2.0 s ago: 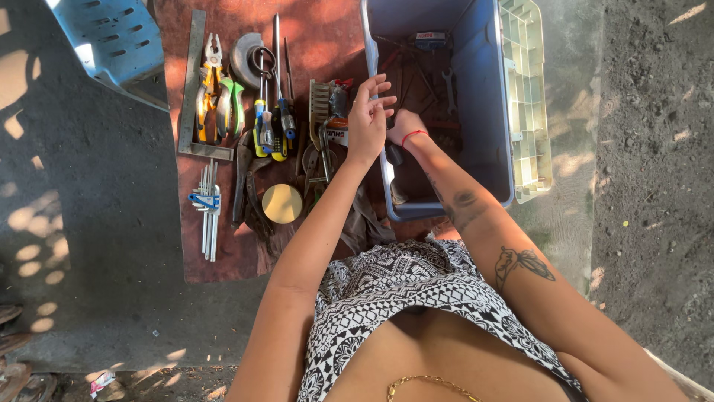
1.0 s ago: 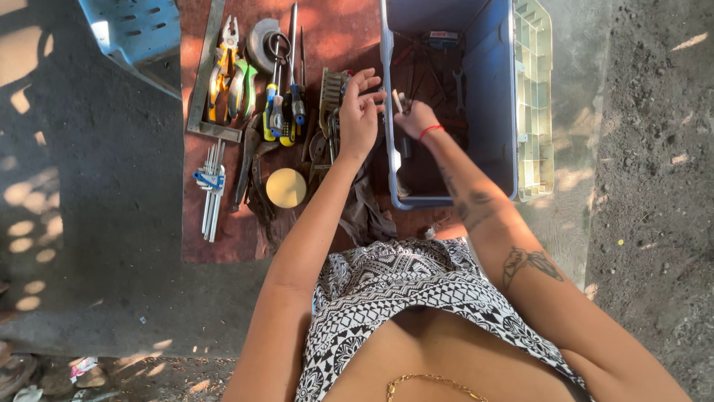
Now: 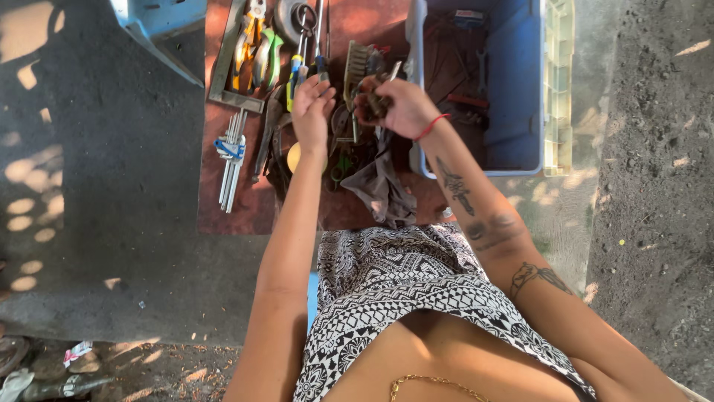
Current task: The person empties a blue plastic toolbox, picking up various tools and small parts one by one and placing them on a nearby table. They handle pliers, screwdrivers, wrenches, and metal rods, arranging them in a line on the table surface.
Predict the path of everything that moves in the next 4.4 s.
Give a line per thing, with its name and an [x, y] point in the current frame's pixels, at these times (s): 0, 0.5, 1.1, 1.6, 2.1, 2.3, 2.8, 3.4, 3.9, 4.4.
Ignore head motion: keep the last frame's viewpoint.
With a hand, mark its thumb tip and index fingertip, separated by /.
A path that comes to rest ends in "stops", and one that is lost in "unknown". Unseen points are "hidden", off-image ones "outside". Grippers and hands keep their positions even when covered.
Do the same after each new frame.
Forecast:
bunch of small metal bolts and fittings: [377, 98] [336, 124] [319, 136] [315, 135] stops
silver socket: [431, 134] [431, 134] [431, 134] [431, 134] [431, 134] [431, 134] [437, 120] [446, 102] [494, 70] [481, 62]
small brass nut: hidden hidden hidden hidden hidden hidden hidden [447, 85] [444, 77] [436, 73]
left hand: [323, 96]/[319, 77] [321, 141]/[324, 124] [321, 153]/[319, 144] [325, 125]/[316, 110] [433, 65]/[439, 31] [456, 63]/[455, 25] [431, 60]/[415, 20] [437, 75]/[438, 57] [436, 68]/[441, 57] [427, 66]/[433, 57]
right hand: [381, 88]/[367, 87] [328, 135]/[334, 141] [334, 146]/[324, 129] [333, 139]/[321, 111] [445, 68]/[449, 28] [450, 85]/[462, 55] [416, 136]/[406, 119] [440, 98]/[440, 80] [507, 69]/[501, 55] [499, 60]/[487, 57]

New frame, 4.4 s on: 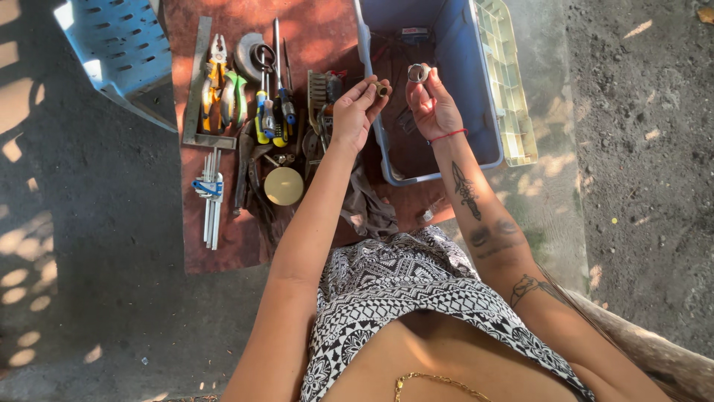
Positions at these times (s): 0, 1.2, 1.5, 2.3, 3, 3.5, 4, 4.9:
silver socket: [417, 74] [311, 150] [312, 149] [299, 145] stops
small brass nut: [382, 90] [286, 150] [295, 151] hidden hidden hidden hidden hidden
rusty metal clamp parts: [430, 125] [430, 125] [430, 125] [430, 125] hidden hidden [436, 102] [430, 95]
red bit holder strip: [430, 110] [430, 110] [430, 110] [430, 110] hidden hidden [440, 81] hidden
left hand: [371, 86]/[376, 77] [296, 151]/[287, 150] [300, 153]/[293, 149] [345, 94]/[340, 73] [416, 97]/[433, 79] [413, 88]/[426, 70] [411, 89]/[424, 73] [434, 108]/[431, 81]
right hand: [435, 69]/[425, 68] [309, 145]/[312, 136] [318, 153]/[315, 135] [347, 146]/[340, 141] [429, 119]/[426, 105] [432, 144]/[437, 113] [440, 97]/[427, 92] [455, 64]/[422, 70]

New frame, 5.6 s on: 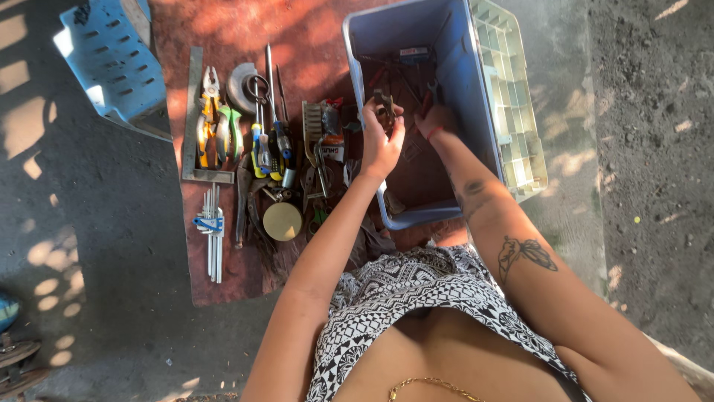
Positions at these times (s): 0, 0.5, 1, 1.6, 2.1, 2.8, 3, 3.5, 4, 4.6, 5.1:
rusty metal clamp parts: [384, 111] [377, 107] [326, 126] [306, 169] hidden hidden hidden hidden hidden hidden hidden
red bit holder strip: [426, 103] [417, 92] [366, 107] [316, 176] hidden hidden hidden hidden hidden hidden hidden
bunch of wrench and thin metal rods: [429, 101] [429, 101] [429, 101] [429, 101] [429, 101] hidden hidden hidden [418, 93] [412, 90] [407, 88]
left hand: [400, 119]/[384, 98] [392, 114]/[377, 94] [342, 128]/[328, 113] [311, 176]/[299, 160] [308, 168]/[297, 149] [386, 114]/[395, 89] [395, 125]/[407, 107] [387, 125]/[387, 122] [390, 126]/[391, 121] stops
right hand: [415, 113]/[426, 111] [417, 100]/[408, 98] [366, 122]/[361, 118] [314, 186]/[317, 160] [312, 181]/[304, 164] [430, 123]/[428, 112] [428, 116]/[435, 94] [439, 95]/[445, 93] [418, 108]/[424, 98] [419, 95]/[423, 93] [415, 106]/[424, 113]

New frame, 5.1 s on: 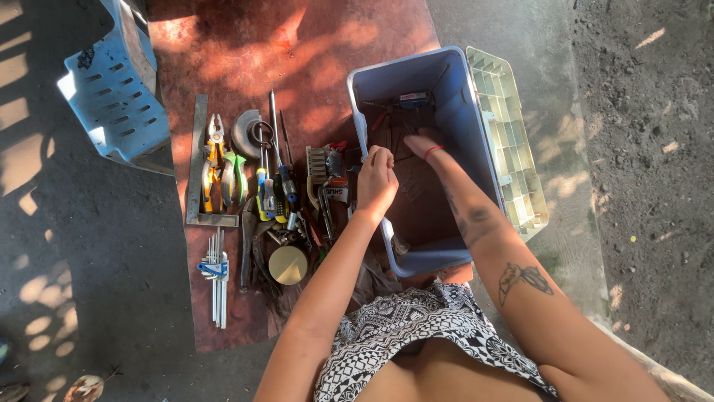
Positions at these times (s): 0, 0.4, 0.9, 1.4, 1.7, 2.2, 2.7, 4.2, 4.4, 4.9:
bunch of wrench and thin metal rods: [397, 121] [393, 119] [397, 119] [382, 122] [383, 125] [384, 125] [402, 98] [309, 205] stops
left hand: [385, 167]/[386, 163] [384, 164]/[384, 161] [387, 164]/[387, 161] [390, 166]/[390, 161] [389, 167]/[390, 161] [390, 164]/[391, 160] [389, 165]/[390, 160] [290, 180]/[301, 178] [295, 191]/[302, 191] [300, 196]/[290, 188]
right hand: [406, 138]/[414, 144] [384, 136]/[394, 134] [395, 136]/[398, 138] [386, 130]/[378, 117] [388, 129]/[380, 121] [389, 124]/[382, 121] [399, 103]/[402, 93] [298, 194]/[296, 192] [298, 187]/[295, 196] [308, 176]/[302, 190]

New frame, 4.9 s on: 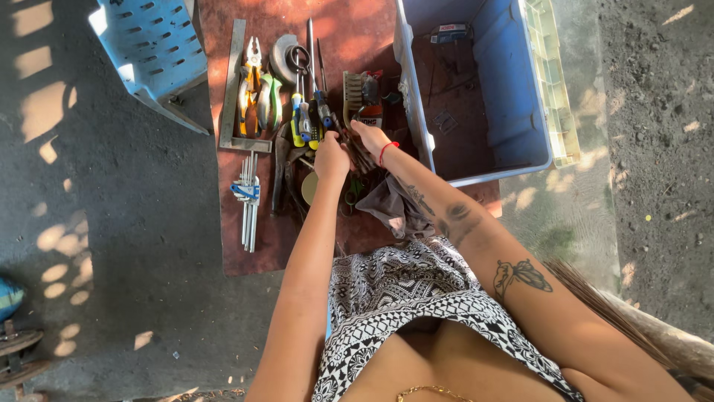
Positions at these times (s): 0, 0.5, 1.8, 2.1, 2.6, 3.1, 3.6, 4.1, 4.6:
small clear plastic bag: [444, 121] [444, 121] [453, 124] [467, 108] [459, 116] [462, 100] [485, 86] [488, 53] [467, 51]
crumpled tan packet: [461, 164] [461, 164] [461, 164] [461, 164] [433, 193] [474, 138] [509, 87] [518, 79] [496, 75]
left hand: [345, 141]/[334, 133] [352, 132]/[340, 111] [452, 112]/[459, 83] [460, 108]/[460, 88] [457, 144]/[455, 103] [450, 116]/[457, 108] [493, 106]/[479, 102] [480, 91]/[485, 70] [465, 87]/[467, 64]
right hand: [354, 121]/[347, 136] [352, 129]/[348, 124] [454, 122]/[454, 113] [470, 130]/[463, 112] [428, 184]/[425, 179] [474, 143]/[467, 145] [517, 100]/[505, 86] [518, 96]/[523, 87] [501, 93]/[505, 90]

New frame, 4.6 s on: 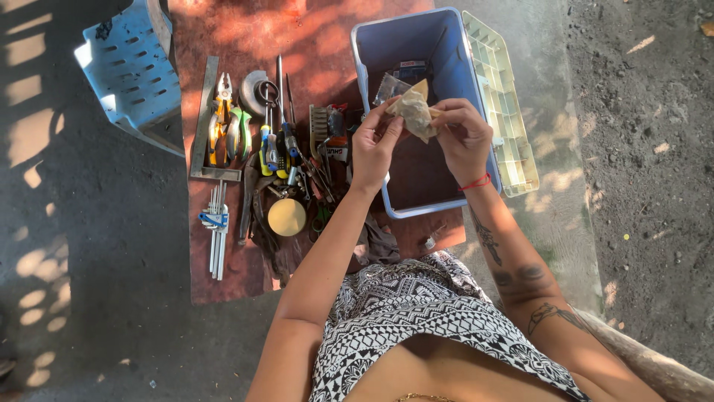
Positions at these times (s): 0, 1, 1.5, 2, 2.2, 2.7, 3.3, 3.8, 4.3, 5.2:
small clear plastic bag: [390, 89] [281, 126] [296, 177] hidden hidden hidden hidden hidden hidden hidden
crumpled tan packet: [414, 111] [305, 141] [307, 179] [314, 186] stops
small blue and white box: [412, 67] [412, 67] [412, 67] [412, 67] [412, 67] [412, 67] [423, 83] [426, 84] [430, 85] [433, 86]
left hand: [399, 119]/[401, 99] [301, 143]/[294, 136] [302, 185]/[298, 175] [328, 160]/[325, 138] [372, 129]/[367, 102] [406, 114]/[413, 111] [412, 115]/[414, 114] [412, 116]/[413, 116] [414, 105]/[412, 73] [433, 107]/[415, 72]
right hand: [435, 124]/[436, 122] [326, 148]/[322, 136] [323, 180]/[318, 174] [332, 155]/[325, 145] [381, 118]/[373, 111] [427, 94]/[429, 71] [428, 87]/[426, 78] [425, 95]/[428, 84] [431, 114]/[431, 92] [443, 116]/[436, 93]

